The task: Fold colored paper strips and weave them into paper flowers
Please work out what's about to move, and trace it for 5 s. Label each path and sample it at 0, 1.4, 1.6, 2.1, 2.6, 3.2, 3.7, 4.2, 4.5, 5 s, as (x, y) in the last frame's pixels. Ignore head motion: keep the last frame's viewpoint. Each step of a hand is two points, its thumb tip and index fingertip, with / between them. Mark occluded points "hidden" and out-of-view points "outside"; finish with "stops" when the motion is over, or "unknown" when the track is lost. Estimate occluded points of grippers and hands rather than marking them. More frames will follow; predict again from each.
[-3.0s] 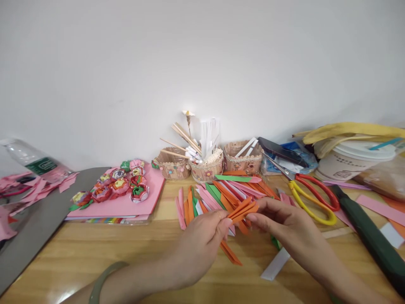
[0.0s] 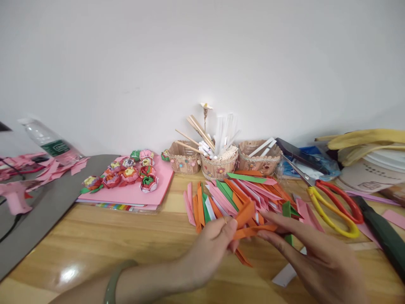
bundle of folded orange and pink paper strips: (244, 224) (257, 245) (261, 250) (247, 226) (246, 222) (251, 228) (254, 227) (245, 218) (249, 214) (250, 218)
left hand: (238, 216)/(241, 243) (250, 255)/(251, 225) (256, 262)/(261, 235) (248, 237)/(239, 254) (250, 237)/(249, 247) (253, 245)/(246, 239) (251, 244)/(240, 235) (244, 226)/(240, 220) (242, 220)/(239, 208) (238, 221)/(238, 210)
right hand: (263, 238)/(256, 216) (284, 240)/(291, 248) (277, 242)/(280, 247) (266, 253)/(265, 191) (263, 232)/(264, 218) (261, 233)/(261, 216) (266, 226)/(263, 199) (266, 229)/(260, 221) (266, 221)/(263, 214) (268, 225)/(261, 214)

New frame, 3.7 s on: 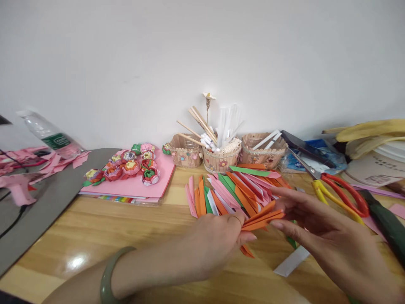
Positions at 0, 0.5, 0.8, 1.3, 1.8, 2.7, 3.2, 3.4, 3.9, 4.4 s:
bundle of folded orange and pink paper strips: (258, 220) (249, 210) (253, 207) (254, 211) (255, 219) (262, 236) (259, 228) (258, 229) (262, 218) (256, 219)
left hand: (254, 236)/(242, 227) (248, 218)/(243, 212) (246, 212)/(243, 200) (241, 214)/(242, 203) (245, 225)/(241, 226) (252, 244)/(243, 254) (252, 233)/(246, 231) (256, 243)/(254, 228) (250, 230)/(253, 211) (255, 231)/(241, 214)
right hand: (271, 219)/(268, 192) (270, 222)/(264, 214) (271, 214)/(268, 207) (273, 218)/(265, 207) (263, 229)/(252, 200) (273, 238)/(254, 232) (260, 234)/(246, 219) (265, 235)/(249, 222) (276, 219)/(266, 219) (272, 220)/(260, 218)

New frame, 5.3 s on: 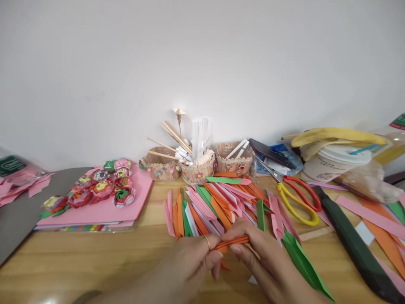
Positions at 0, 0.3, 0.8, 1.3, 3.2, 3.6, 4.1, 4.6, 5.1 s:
bundle of folded orange and pink paper strips: (227, 245) (231, 237) (243, 205) (221, 161) (219, 167) (219, 167) (218, 165) (217, 165) (212, 163)
thin wire: hidden hidden hidden hidden hidden hidden (262, 161) (256, 167) (245, 176)
left hand: (226, 250)/(218, 279) (232, 239)/(221, 266) (235, 204)/(231, 222) (221, 161)/(222, 176) (218, 170)/(219, 188) (218, 168)/(220, 184) (217, 167)/(218, 182) (215, 167)/(225, 174) (212, 164)/(224, 169)
right hand: (233, 247)/(227, 258) (239, 235)/(232, 246) (250, 205)/(242, 205) (270, 153)/(274, 164) (362, 207)/(354, 209) (287, 162)/(279, 162) (259, 155)/(258, 162) (260, 149)/(253, 156) (242, 161)/(234, 168)

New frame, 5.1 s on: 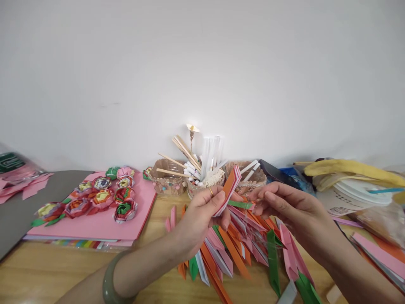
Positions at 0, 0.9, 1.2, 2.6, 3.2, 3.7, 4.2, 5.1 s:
bundle of folded orange and pink paper strips: (227, 191) (223, 186) (218, 184) (207, 177) (182, 159) (193, 161) (207, 181) (270, 208)
thin wire: (263, 211) (254, 205) (252, 204) (249, 208) hidden hidden (224, 200) (297, 211)
left hand: (226, 191)/(240, 200) (224, 187)/(238, 193) (220, 184)/(233, 188) (206, 176)/(214, 178) (183, 162)/(188, 158) (191, 166)/(200, 165) (209, 181)/(220, 188) (277, 211)/(288, 213)
right hand: (261, 194)/(248, 198) (253, 204)/(244, 212) (250, 203)/(247, 215) (250, 208)/(251, 218) unknown

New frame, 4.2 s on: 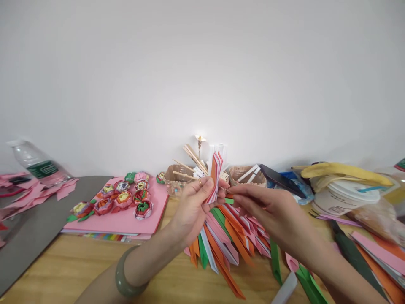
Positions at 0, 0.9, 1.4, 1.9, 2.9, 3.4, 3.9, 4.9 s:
bundle of folded orange and pink paper strips: (215, 178) (262, 197) (267, 194) (226, 172) (211, 175) (215, 186) (210, 182) (214, 184)
thin wire: (228, 193) (286, 201) (284, 211) (270, 206) (242, 196) (261, 175) (233, 203) (225, 196)
left hand: (216, 178)/(225, 184) (267, 199)/(276, 201) (270, 193)/(282, 198) (225, 173)/(235, 171) (212, 176)/(222, 175) (215, 186)/(223, 188) (211, 184)/(218, 185) (217, 185)/(224, 187)
right hand: (234, 197)/(223, 199) (285, 199)/(282, 205) (286, 209)/(282, 217) unknown

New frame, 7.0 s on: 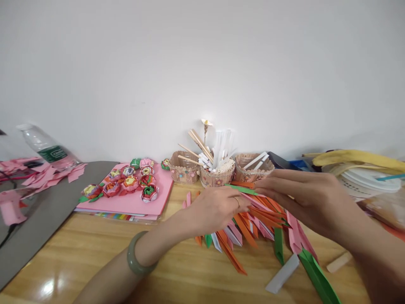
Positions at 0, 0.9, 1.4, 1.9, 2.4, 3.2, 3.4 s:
bundle of folded orange and pink paper strips: (259, 213) (263, 214) (231, 170) (231, 176) (247, 206) (237, 175) (234, 173)
thin wire: (254, 187) (243, 185) (244, 178) (226, 186) (238, 188) (235, 182) (230, 183)
left hand: (242, 206)/(247, 207) (253, 211)/(250, 225) (226, 173)/(228, 187) (223, 176)/(230, 183) (235, 202)/(237, 211) (234, 180)/(232, 176) (233, 178)/(230, 172)
right hand: (264, 188)/(256, 193) (244, 181)/(252, 193) (249, 179)/(252, 190) (237, 195)/(233, 206) (238, 189)/(250, 202) (240, 185)/(227, 167) (233, 188)/(224, 170)

